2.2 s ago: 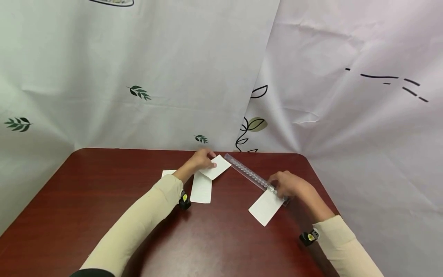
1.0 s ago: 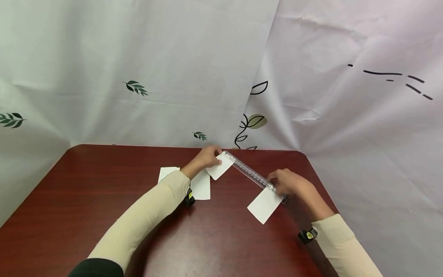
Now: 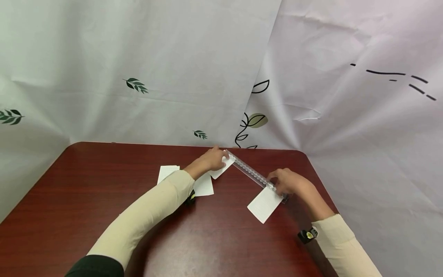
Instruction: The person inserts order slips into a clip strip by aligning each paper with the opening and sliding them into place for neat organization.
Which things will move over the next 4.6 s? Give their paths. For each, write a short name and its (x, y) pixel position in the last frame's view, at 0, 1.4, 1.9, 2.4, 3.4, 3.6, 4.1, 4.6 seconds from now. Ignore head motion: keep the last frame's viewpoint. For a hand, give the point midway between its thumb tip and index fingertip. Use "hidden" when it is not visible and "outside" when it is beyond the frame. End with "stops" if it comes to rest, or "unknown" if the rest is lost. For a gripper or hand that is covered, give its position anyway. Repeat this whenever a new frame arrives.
white paper order slip: (221, 165) (228, 172) (232, 175) (237, 180) (244, 186) (244, 186) (246, 187) (249, 189)
left hand: (224, 163) (233, 169) (237, 172) (242, 176) (250, 183) (251, 184) (252, 185) (256, 188)

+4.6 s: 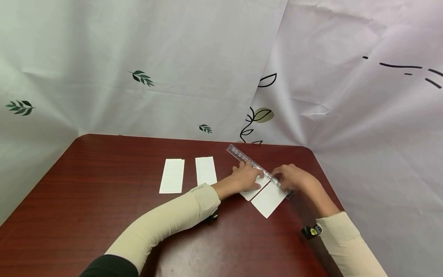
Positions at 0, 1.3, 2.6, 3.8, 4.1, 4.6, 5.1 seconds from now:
white paper order slip: (172, 175) (172, 175) (172, 175) (166, 172) (165, 168) (164, 160) (165, 157)
left hand: (260, 183) (248, 178) (187, 169) (165, 167) (165, 163) (160, 153) (162, 150)

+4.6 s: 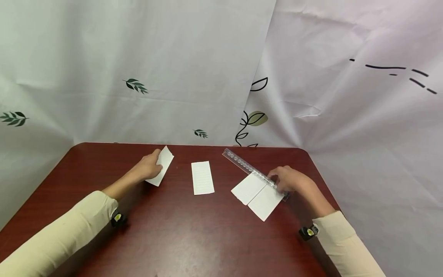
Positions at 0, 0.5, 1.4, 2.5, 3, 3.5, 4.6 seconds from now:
white paper order slip: (161, 165) (162, 162) (180, 159) (207, 159) (215, 160) (217, 161) (223, 160)
left hand: (156, 159) (159, 155) (176, 151) (204, 155) (211, 156) (214, 157) (219, 156)

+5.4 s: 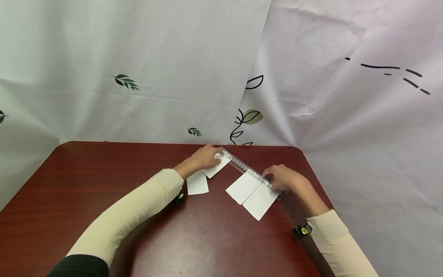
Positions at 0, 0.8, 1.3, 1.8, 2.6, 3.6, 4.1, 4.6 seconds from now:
white paper order slip: (217, 164) (218, 167) (222, 170) (226, 174) stops
left hand: (218, 159) (222, 162) (227, 166) (231, 170) (235, 172) (227, 168) (209, 171) (194, 176)

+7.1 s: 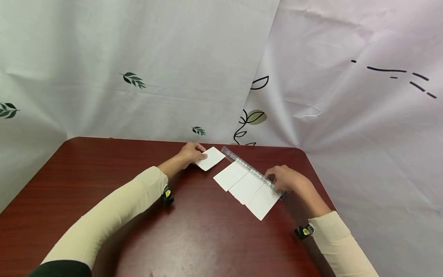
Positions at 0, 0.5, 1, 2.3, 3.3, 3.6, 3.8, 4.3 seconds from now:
white paper order slip: (210, 158) (215, 159) (215, 160) (219, 164) stops
left hand: (201, 155) (207, 154) (212, 152) (223, 161) (223, 160) (221, 154) (219, 149) (223, 148)

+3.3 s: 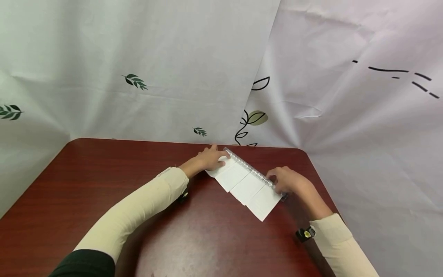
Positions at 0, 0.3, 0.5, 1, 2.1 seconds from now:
left hand: (224, 161) (222, 154) (221, 150) (224, 149) unknown

